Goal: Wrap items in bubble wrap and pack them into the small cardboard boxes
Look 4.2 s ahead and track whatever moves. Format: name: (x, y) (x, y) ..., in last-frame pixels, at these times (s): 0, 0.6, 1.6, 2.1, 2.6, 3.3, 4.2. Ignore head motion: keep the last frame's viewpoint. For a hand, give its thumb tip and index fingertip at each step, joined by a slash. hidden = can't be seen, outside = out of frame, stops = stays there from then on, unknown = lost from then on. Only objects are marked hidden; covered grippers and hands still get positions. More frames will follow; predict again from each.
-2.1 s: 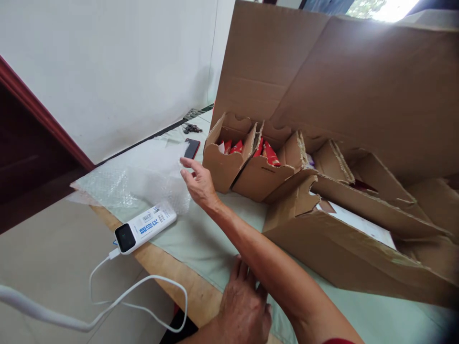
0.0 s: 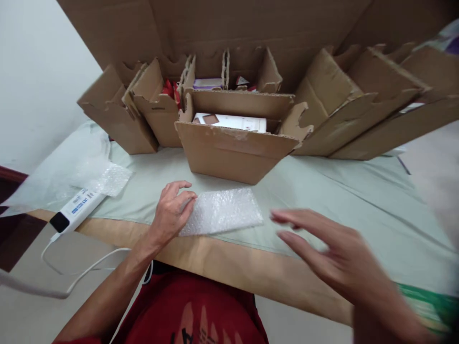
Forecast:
bubble wrap sheet: (219, 211) (218, 248) (225, 231) (222, 229) (222, 226) (228, 214) (229, 211)
left hand: (190, 199)/(197, 200) (178, 217)/(177, 211) (211, 214)/(213, 195) (211, 221)/(211, 200) (210, 265)/(217, 233) (196, 213)/(197, 212) (201, 198)/(194, 186)

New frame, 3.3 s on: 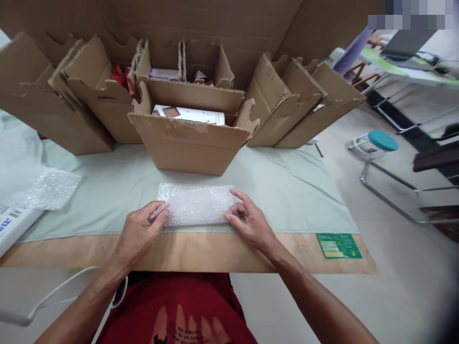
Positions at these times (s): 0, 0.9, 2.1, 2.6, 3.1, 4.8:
bubble wrap sheet: (199, 204) (200, 201) (181, 227) (180, 221) (179, 215) (190, 208)
left hand: (167, 209)/(168, 208) (172, 193)/(163, 182) (168, 245)/(158, 215) unknown
right hand: (229, 216)/(229, 191) (226, 197)/(229, 188) (201, 191)/(193, 176) unknown

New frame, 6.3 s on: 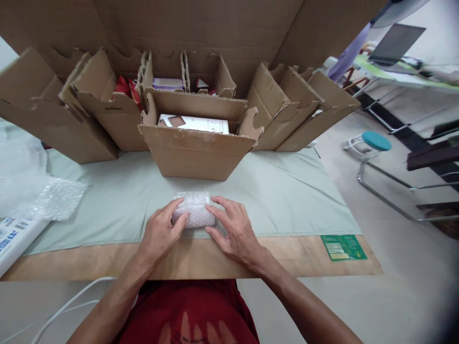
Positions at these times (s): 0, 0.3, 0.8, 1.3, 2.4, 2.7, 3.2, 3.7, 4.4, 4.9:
bubble wrap sheet: (193, 210) (189, 203) (196, 223) (218, 240) (240, 127) (236, 131) stops
small cardboard box with white carton: (198, 139) (198, 139) (198, 139) (198, 139) (200, 137) (200, 137) (206, 134) (201, 145) (233, 146) (239, 168)
left hand: (184, 213)/(184, 200) (177, 215)/(164, 198) (195, 228)/(194, 214) (216, 239)/(222, 224) (207, 137)/(216, 134) (207, 140)/(216, 136) (195, 140)/(188, 100) (175, 150)/(160, 128) unknown
right hand: (207, 226)/(202, 210) (204, 214)/(195, 204) (208, 239)/(203, 216) (228, 236)/(218, 223) (237, 116)/(234, 109) (237, 132)/(235, 129) (256, 115)/(252, 118) (237, 155)/(240, 131) (278, 169)/(290, 137) (283, 156)/(278, 144)

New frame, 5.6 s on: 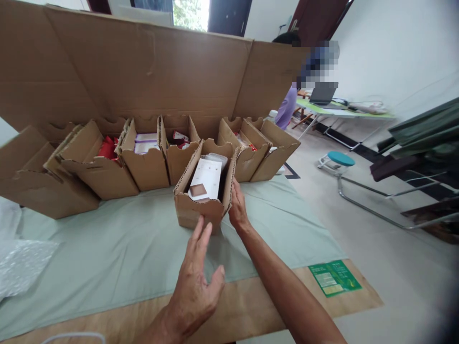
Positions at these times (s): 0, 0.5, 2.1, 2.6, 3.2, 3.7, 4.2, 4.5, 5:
small cardboard box with white carton: (206, 187) (220, 181) (208, 131) stops
small cardboard box with dark red packets: (179, 146) (179, 146) (179, 146) (179, 146) (176, 150) (188, 197) (234, 230) (198, 201) (188, 179)
left hand: (214, 265)/(210, 224) (237, 261)/(236, 218) (198, 225)/(197, 208) unknown
right hand: (231, 182)/(224, 173) (239, 202)/(234, 190) (219, 196)/(214, 193) (205, 191)/(200, 189) (188, 152)/(187, 149) (216, 224)/(211, 224) (263, 271)/(256, 253) (232, 220)/(224, 205) (222, 212)/(221, 212)

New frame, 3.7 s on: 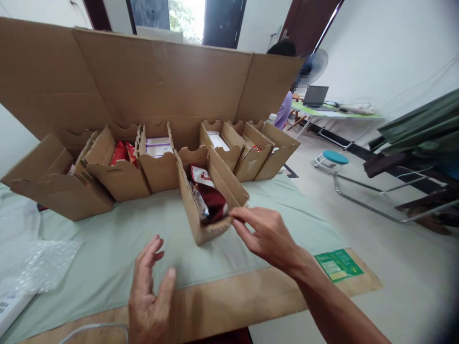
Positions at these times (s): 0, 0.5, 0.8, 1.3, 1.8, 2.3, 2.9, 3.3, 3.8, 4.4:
bubble wrap sheet: (49, 266) (49, 266) (49, 266) (49, 266) (49, 266) (47, 258) (200, 242) (199, 245) (210, 240) (213, 252)
small cardboard box with dark red packets: (209, 194) (250, 223) (215, 199) (203, 180) stops
left hand: (169, 265)/(159, 241) (198, 254)/(184, 231) (193, 243)/(170, 220) (188, 244)/(173, 216) (177, 280)/(176, 249) (174, 276)/(175, 254) (184, 279)/(193, 268) (184, 272)/(193, 261) (188, 265)/(192, 254) (186, 264)/(188, 253)
right hand: (234, 218)/(228, 219) (278, 260)/(269, 246) (246, 215)/(236, 202) (234, 210)/(232, 210) (166, 237)/(163, 238) (68, 242)/(59, 238) (223, 232)/(220, 227) (222, 235)/(219, 239) (226, 213)/(224, 216) (247, 261)/(237, 253)

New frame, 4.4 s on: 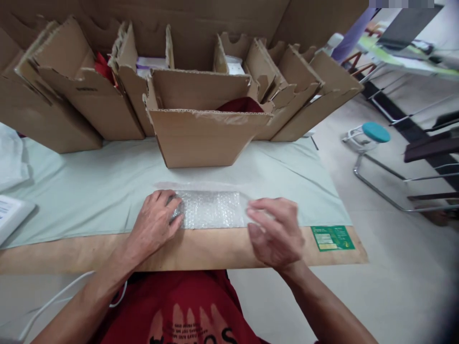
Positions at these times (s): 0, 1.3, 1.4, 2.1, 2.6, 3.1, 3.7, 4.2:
bubble wrap sheet: (208, 205) (202, 209) (199, 214) (202, 206) (199, 209) (194, 232) (185, 222) (181, 213)
left hand: (178, 212)/(181, 203) (176, 229)/(179, 206) (176, 239)/(177, 212) (166, 208)/(167, 198) (163, 211)/(162, 197) (166, 194)/(171, 177) (171, 246)/(180, 239) (166, 233)/(164, 213)
right hand: (243, 220)/(233, 211) (230, 243)/(223, 219) (233, 242)/(224, 228) (234, 203)/(235, 187) (226, 198)/(228, 197) (208, 261)/(199, 227) (212, 243)/(196, 236) (199, 221)/(195, 200)

